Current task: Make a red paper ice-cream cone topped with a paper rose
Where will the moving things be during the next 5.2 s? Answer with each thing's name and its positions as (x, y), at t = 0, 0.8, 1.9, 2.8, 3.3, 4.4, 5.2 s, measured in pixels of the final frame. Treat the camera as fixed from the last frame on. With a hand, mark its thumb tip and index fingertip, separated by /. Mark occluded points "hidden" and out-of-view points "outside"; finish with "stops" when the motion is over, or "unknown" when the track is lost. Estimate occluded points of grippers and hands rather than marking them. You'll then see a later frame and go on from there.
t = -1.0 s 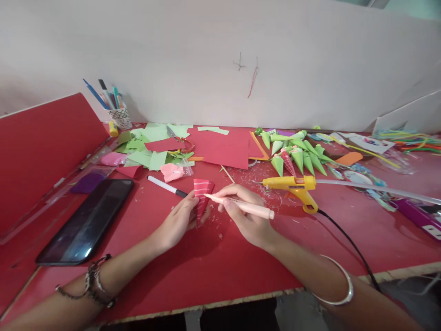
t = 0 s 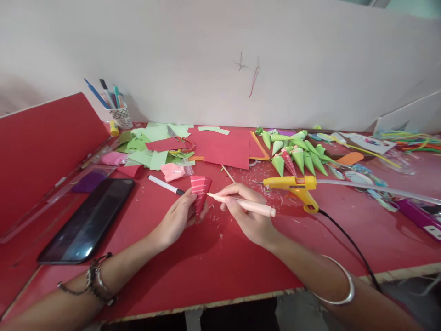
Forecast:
red paper cone with drawn lines: (200, 191) (197, 189) (198, 188) (197, 186) hidden (212, 213) (211, 234)
peach marker pen: (243, 204) (239, 207) (234, 210) (235, 214) (234, 216) (239, 193) (219, 214)
left hand: (199, 194)/(200, 209) (196, 192)/(200, 200) (197, 192)/(199, 198) (197, 190)/(201, 194) unknown
right hand: (225, 200)/(219, 198) (222, 204)/(216, 202) (217, 209)/(210, 206) (218, 211)/(211, 211) (216, 212)/(209, 213) (219, 200)/(229, 191) (211, 218)/(210, 216)

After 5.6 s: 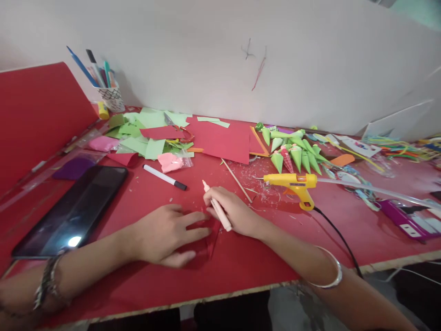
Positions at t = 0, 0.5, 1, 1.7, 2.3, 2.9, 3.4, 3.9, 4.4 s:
peach marker pen: (217, 207) (234, 197) (228, 200) (235, 198) (239, 191) (234, 195) (229, 200) (234, 197) (236, 195)
left hand: (194, 250)/(213, 236) (200, 290)/(215, 237) (204, 288)/(213, 233) (205, 274)/(212, 233) (204, 272)/(213, 235) (203, 282)/(216, 238) stops
right hand: (210, 208)/(208, 209) (213, 195)/(211, 202) (208, 199)/(215, 207) (216, 197)/(223, 208) (225, 194)/(232, 203) (216, 194)/(220, 204) (210, 202)/(216, 211) (217, 197)/(223, 209) (221, 200)/(229, 210)

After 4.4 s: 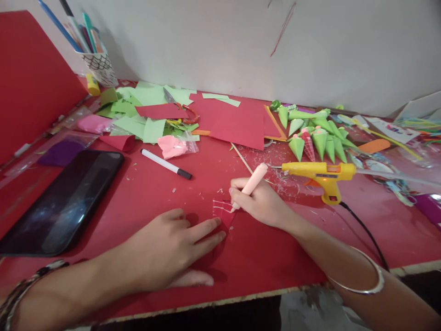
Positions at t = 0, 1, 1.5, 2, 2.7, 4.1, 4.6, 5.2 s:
red paper cone with drawn lines: (224, 218) (223, 219) (224, 218) (222, 219) (222, 219) (222, 226) (222, 223) (224, 228)
peach marker pen: (250, 187) (243, 195) (247, 190) (248, 191) (246, 196) (244, 200) stops
left hand: (213, 284)/(226, 235) (214, 289)/(225, 236) (214, 286)/(224, 237) (210, 297)/(220, 245) (213, 291)/(217, 247) (211, 282)/(215, 255) stops
right hand: (231, 192)/(241, 204) (219, 198)/(228, 209) (228, 194)/(238, 209) (225, 195)/(235, 209) (223, 201)/(235, 215) (221, 209)/(231, 221) (223, 209)/(237, 224) (220, 212)/(222, 222)

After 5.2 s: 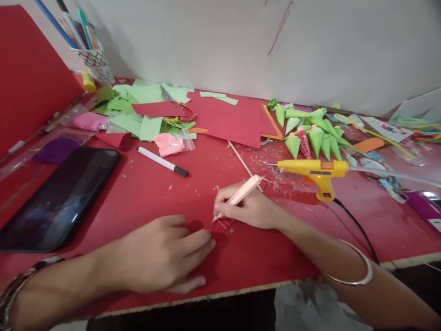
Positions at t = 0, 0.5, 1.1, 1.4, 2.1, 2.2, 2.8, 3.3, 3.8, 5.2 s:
right hand: (215, 208)/(218, 218) (217, 209)/(223, 221) (217, 209)/(226, 226) (217, 208)/(227, 226) (216, 209)/(222, 221) (215, 213)/(221, 226) (212, 220)/(219, 231) (211, 220)/(218, 231) (209, 218)/(212, 223) (210, 220)/(207, 223)

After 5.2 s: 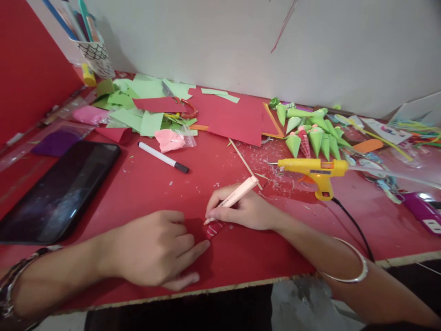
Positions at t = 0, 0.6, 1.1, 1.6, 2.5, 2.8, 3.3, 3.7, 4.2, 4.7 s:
red paper cone with drawn lines: (214, 226) (219, 195) (211, 181) (212, 181) (212, 182) (211, 182) (212, 182) stops
peach marker pen: (232, 199) (263, 178) (248, 177) (237, 186) (237, 188) (237, 189) (236, 187) (237, 184) (237, 179) (238, 175)
left hand: (199, 270)/(209, 249) (203, 252)/(210, 234) (198, 229)/(205, 214) (194, 228)/(206, 213) (193, 226)/(209, 216) (194, 226)/(208, 213) (188, 223)/(208, 213) stops
right hand: (210, 216)/(207, 219) (234, 177)/(226, 176) (225, 182)/(229, 180) (223, 191)/(224, 194) (223, 196)/(225, 198) (223, 198)/(224, 199) (222, 196)/(224, 199) (220, 191)/(225, 194) (222, 183)/(225, 187) (222, 177)/(224, 182)

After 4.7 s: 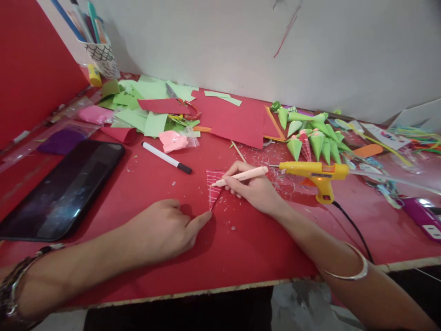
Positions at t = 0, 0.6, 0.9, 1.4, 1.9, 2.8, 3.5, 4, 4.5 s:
peach marker pen: (240, 177) (240, 173) (241, 168) (241, 187) (239, 187) (243, 175) (249, 171) (241, 184) (242, 182)
right hand: (225, 178)/(227, 183) (227, 173)/(222, 175) (232, 167)/(223, 164) (229, 183)/(228, 197) (227, 184)/(225, 197) (232, 168)/(229, 179) (237, 163)/(231, 172) (229, 177)/(225, 193) (230, 176)/(228, 190)

